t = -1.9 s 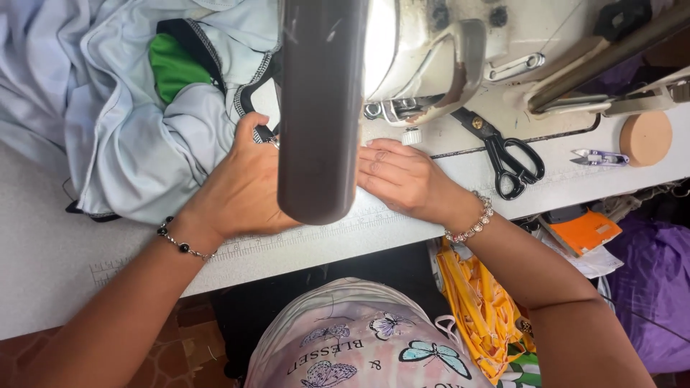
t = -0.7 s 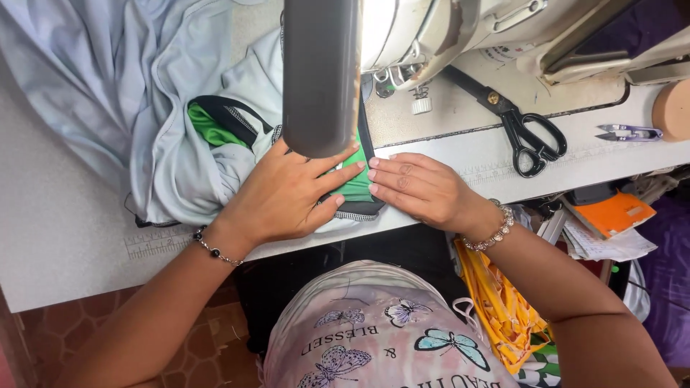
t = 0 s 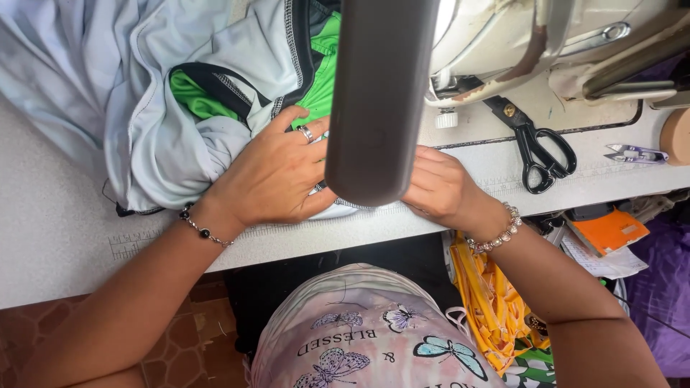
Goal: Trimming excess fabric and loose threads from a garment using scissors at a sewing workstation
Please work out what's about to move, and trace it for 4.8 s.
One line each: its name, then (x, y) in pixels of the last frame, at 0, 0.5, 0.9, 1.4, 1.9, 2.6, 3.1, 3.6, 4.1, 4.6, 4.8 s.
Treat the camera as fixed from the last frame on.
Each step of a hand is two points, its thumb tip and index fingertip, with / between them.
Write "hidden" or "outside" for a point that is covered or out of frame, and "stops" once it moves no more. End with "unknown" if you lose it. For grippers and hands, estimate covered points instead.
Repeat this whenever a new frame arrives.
light gray jersey with green panels and black trim: (194, 108) (192, 96) (213, 81) (192, 106) (187, 102) (191, 100) (181, 81) (172, 74) (159, 66) (152, 60) (153, 65)
left hand: (341, 184)/(335, 171) (331, 156)/(346, 127) (327, 141)/(339, 123) (353, 241)/(354, 232) (350, 171)/(344, 165) (336, 156)/(349, 147) (330, 139)/(334, 144) (331, 123)/(316, 121) (331, 120)/(327, 115) (332, 133)/(343, 100) (357, 137)/(352, 107)
right hand: (392, 184)/(392, 189) (373, 157)/(360, 148) (364, 142)/(357, 145) (366, 157)/(350, 153) (386, 184)/(376, 174) (394, 147)/(369, 150) (400, 128)/(379, 134) (429, 92)/(410, 82) (394, 125)/(392, 125) (540, 206)/(536, 176) unknown

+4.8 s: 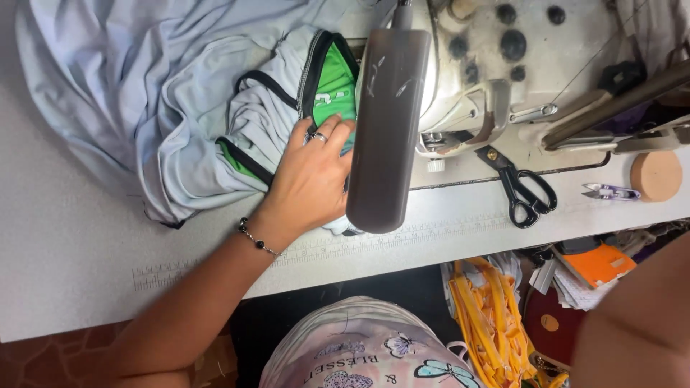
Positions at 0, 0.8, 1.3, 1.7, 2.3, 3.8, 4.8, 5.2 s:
light gray jersey with green panels and black trim: (199, 113) (209, 112) (202, 109) (210, 114) (211, 107) (282, 189) (211, 125) (219, 117)
left hand: (368, 173)/(363, 148) (349, 177)/(351, 162) (320, 239)/(302, 241) (372, 172)/(350, 157) (372, 185)/(365, 180) (331, 309)/(349, 300) (372, 199)/(357, 178) (349, 233)/(356, 207)

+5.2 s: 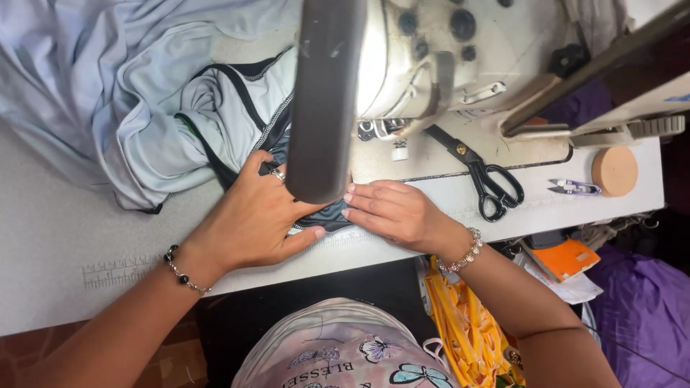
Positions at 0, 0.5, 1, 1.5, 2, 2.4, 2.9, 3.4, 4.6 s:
light gray jersey with green panels and black trim: (172, 102) (173, 115) (178, 129) (210, 112) (173, 147) (173, 133) (181, 139) (161, 140) (191, 156)
left hand: (317, 227)/(325, 200) (320, 209)/(335, 175) (311, 187)/(323, 158) (317, 180)/(326, 159) (318, 279)/(322, 281) (339, 187)/(330, 167) (331, 238)/(295, 229) (316, 208)/(332, 177) (329, 250)/(330, 222)
right hand: (358, 220)/(347, 214) (350, 190)/(339, 185) (335, 179)/(329, 174) (331, 170)/(326, 173) (337, 203)/(326, 193) (360, 231)/(345, 221) (357, 225)/(350, 221) (359, 199)/(347, 195) (369, 241)/(350, 233)

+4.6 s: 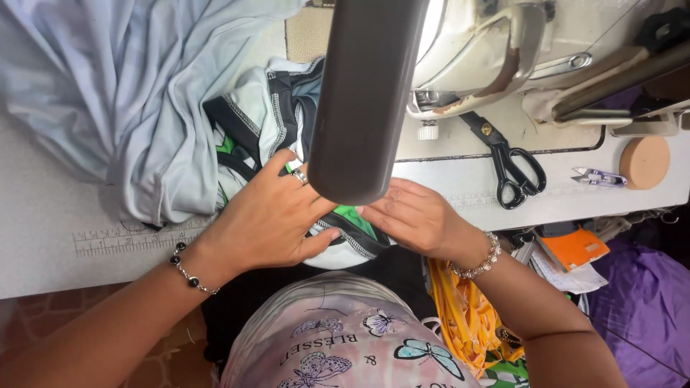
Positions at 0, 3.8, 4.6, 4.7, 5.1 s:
light gray jersey with green panels and black trim: (183, 119) outside (104, 140) (109, 135) (114, 128)
purple thread snips: (599, 178) (599, 178) (445, 226) (385, 233) (358, 203)
left hand: (333, 230)/(335, 199) (201, 54)/outside (330, 196)/(325, 196) (335, 187)/(328, 189) (335, 179)/(322, 182)
right hand: (378, 225)/(356, 213) outside (438, 232)/(431, 224) (379, 243)/(381, 236) (350, 200)/(359, 212)

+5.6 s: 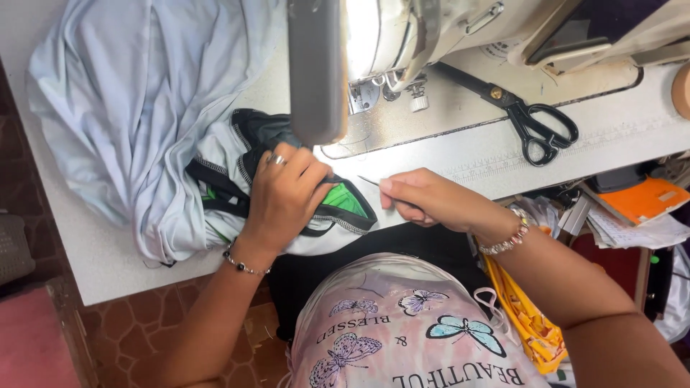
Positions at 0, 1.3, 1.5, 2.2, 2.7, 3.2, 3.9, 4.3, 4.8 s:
light gray jersey with green panels and black trim: (183, 135) (179, 122) (179, 126) (178, 124) (179, 119) (182, 121) (183, 129) (136, 183) hidden
purple thread snips: (386, 191) (363, 173) (377, 166) (374, 177) (364, 184) (542, 109) (590, 102) stops
left hand: (333, 176)/(329, 172) (329, 202)/(328, 211) (333, 206)/(327, 213) (335, 209)/(339, 209) (322, 174)/(341, 164) (366, 180)/(388, 147) (306, 246)/(306, 228) (157, 205)/(172, 175) unknown
right hand: (383, 184)/(385, 212) (345, 196)/(349, 202) (352, 187)/(352, 192) (356, 187)/(356, 194) (353, 181)/(359, 198) (526, 107)/(540, 100) (532, 120)/(537, 110) (273, 255)/(302, 237) unknown

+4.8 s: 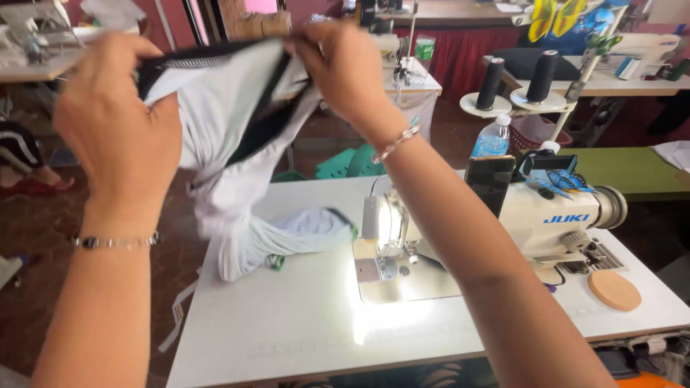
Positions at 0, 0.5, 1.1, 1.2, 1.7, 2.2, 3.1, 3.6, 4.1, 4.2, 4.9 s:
light gray jersey with green panels and black trim: (237, 151) (275, 228) (279, 245) (308, 255) (278, 246) (306, 266) (297, 262) (305, 264) stops
large black tailor's scissors: (431, 260) (431, 260) (431, 260) (431, 260) (431, 260) (431, 260) (456, 273) (392, 288) (389, 293) (391, 293) (397, 307)
left hand: (160, 95)/(156, 66) (230, 185)/(227, 207) (240, 216)/(240, 213) (278, 279)/(278, 281) (273, 146)/(274, 159) (358, 304)/(350, 320) (337, 295)/(334, 291) (344, 300)/(344, 299) (349, 302)/(346, 301) stops
right hand: (294, 53)/(304, 62) (347, 120)/(352, 132) (343, 158)/(332, 147) (340, 181)/(328, 172) (445, 272)/(420, 257) (553, 322)/(538, 299) (517, 325)/(519, 303) outside/(469, 384) (427, 387)/(446, 372) (427, 387)/(444, 371) outside/(438, 387)

